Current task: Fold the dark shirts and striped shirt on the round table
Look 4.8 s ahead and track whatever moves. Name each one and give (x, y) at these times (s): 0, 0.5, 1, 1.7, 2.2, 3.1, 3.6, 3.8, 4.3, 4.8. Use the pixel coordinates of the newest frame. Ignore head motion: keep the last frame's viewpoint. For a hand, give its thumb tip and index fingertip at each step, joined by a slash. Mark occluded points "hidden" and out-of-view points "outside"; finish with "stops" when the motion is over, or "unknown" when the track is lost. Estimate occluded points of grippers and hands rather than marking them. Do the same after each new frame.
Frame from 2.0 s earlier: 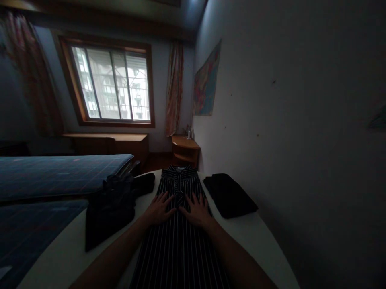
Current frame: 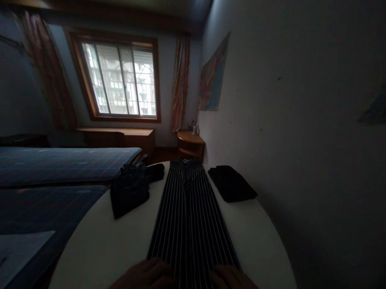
black pinstriped shirt: hidden hidden (188, 219) (189, 209) (189, 210) (188, 207) (188, 227) (189, 229) stops

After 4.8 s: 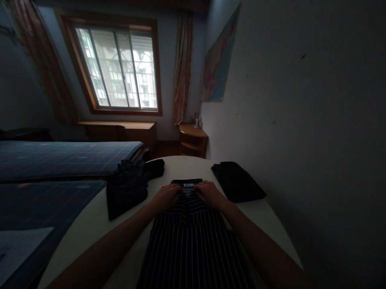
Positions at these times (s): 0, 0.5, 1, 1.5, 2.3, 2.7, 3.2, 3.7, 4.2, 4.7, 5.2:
left hand: (179, 195)/(182, 195) (184, 194)/(185, 193) (190, 194)/(189, 195) (171, 184)/(175, 182) (181, 194)/(183, 194) (169, 210)/(166, 210) (160, 226)/(160, 218) (158, 234)/(161, 221) (159, 236)/(168, 221) (157, 215)/(168, 210) (165, 199)/(170, 194)
right hand: (197, 194)/(194, 193) (209, 190)/(204, 188) (208, 187)/(206, 185) (199, 187)/(196, 186) (192, 189)/(192, 188) (203, 202)/(205, 205) (224, 231)/(227, 230) (222, 237)/(221, 227) (218, 233)/(211, 229) (217, 213)/(208, 211) (208, 192)/(200, 190)

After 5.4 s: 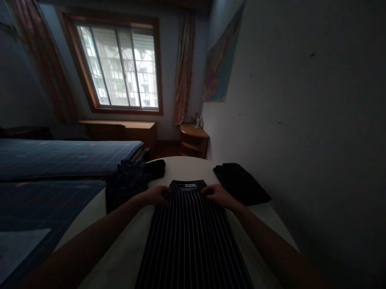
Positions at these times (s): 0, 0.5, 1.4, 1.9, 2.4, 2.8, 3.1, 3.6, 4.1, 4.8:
black pinstriped shirt: (191, 231) (190, 232) (191, 223) (190, 226) (190, 229) stops
left hand: (168, 208)/(171, 195) (171, 210)/(170, 201) (173, 183)/(181, 173) (169, 184)/(171, 172) (160, 200)/(162, 191) (170, 224)/(175, 206) (179, 271)/(189, 239) (180, 279)/(186, 239) (184, 200)/(186, 187) (179, 192)/(176, 183)
right hand: (208, 198)/(201, 193) (206, 203)/(204, 202) (207, 181)/(205, 181) (207, 183)/(205, 176) (215, 207)/(213, 193) (211, 225)/(207, 210) (196, 277)/(191, 238) (193, 288)/(192, 238) (186, 202)/(186, 190) (197, 192)/(201, 185)

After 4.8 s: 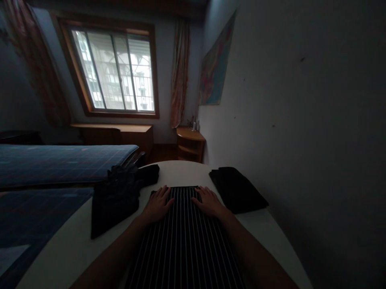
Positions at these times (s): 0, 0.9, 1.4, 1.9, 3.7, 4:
black pinstriped shirt: (183, 232) (184, 229) (184, 230) (185, 235) (181, 273) (182, 276)
left hand: (173, 199)/(170, 189) (167, 194)/(167, 185) (165, 193)/(167, 191) (163, 190)/(166, 187) unknown
right hand: (192, 199)/(196, 190) (198, 193)/(198, 184) (200, 192)/(199, 190) (205, 188)/(204, 184) outside outside

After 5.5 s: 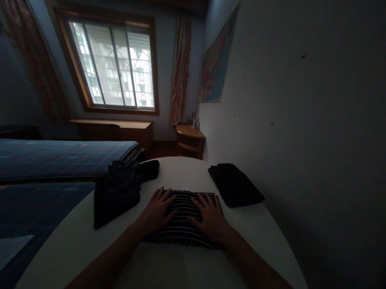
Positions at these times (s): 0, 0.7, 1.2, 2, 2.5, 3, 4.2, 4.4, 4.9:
black pinstriped shirt: (183, 218) (185, 218) (188, 223) (192, 228) (196, 231) (196, 231) (228, 201) (239, 184) (235, 184)
left hand: (178, 211)/(177, 196) (173, 208)/(171, 195) (164, 199)/(165, 190) (187, 266)/(196, 261) (164, 222)/(165, 210) unknown
right hand: (187, 217)/(192, 198) (200, 207)/(204, 197) (209, 202)/(213, 206) (217, 222)/(217, 220) (211, 207)/(216, 216) (210, 211)/(212, 214) (237, 186)/(229, 177) (249, 171)/(241, 163) (246, 177)/(238, 169)

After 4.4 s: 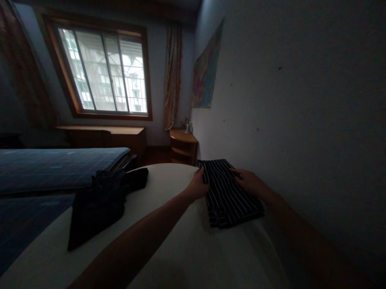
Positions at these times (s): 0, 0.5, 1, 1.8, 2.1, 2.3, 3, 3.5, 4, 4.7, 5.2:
dark navy garment with white trim: (101, 197) (101, 197) (101, 197) (101, 197) (101, 197) (101, 197) (99, 187) (167, 237) (172, 251) (173, 228) (173, 239)
left hand: (208, 187)/(205, 167) (213, 188)/(208, 171) (203, 191)/(199, 177) (160, 219)/(164, 209) (145, 206)/(147, 194) (123, 199)/(118, 183) (87, 184)/(91, 171) (151, 225)/(169, 227) (154, 249)/(161, 228) (148, 204)/(154, 195) (169, 233)/(176, 196)
right hand: (236, 176)/(229, 169) (235, 182)/(228, 174) (219, 175)/(221, 171) (189, 195)/(188, 188) (180, 212)/(181, 202) (181, 212)/(182, 201) (181, 212)/(182, 201) (192, 197)/(185, 187) (181, 216)/(182, 216) (212, 184)/(211, 185) (183, 222)/(178, 201)

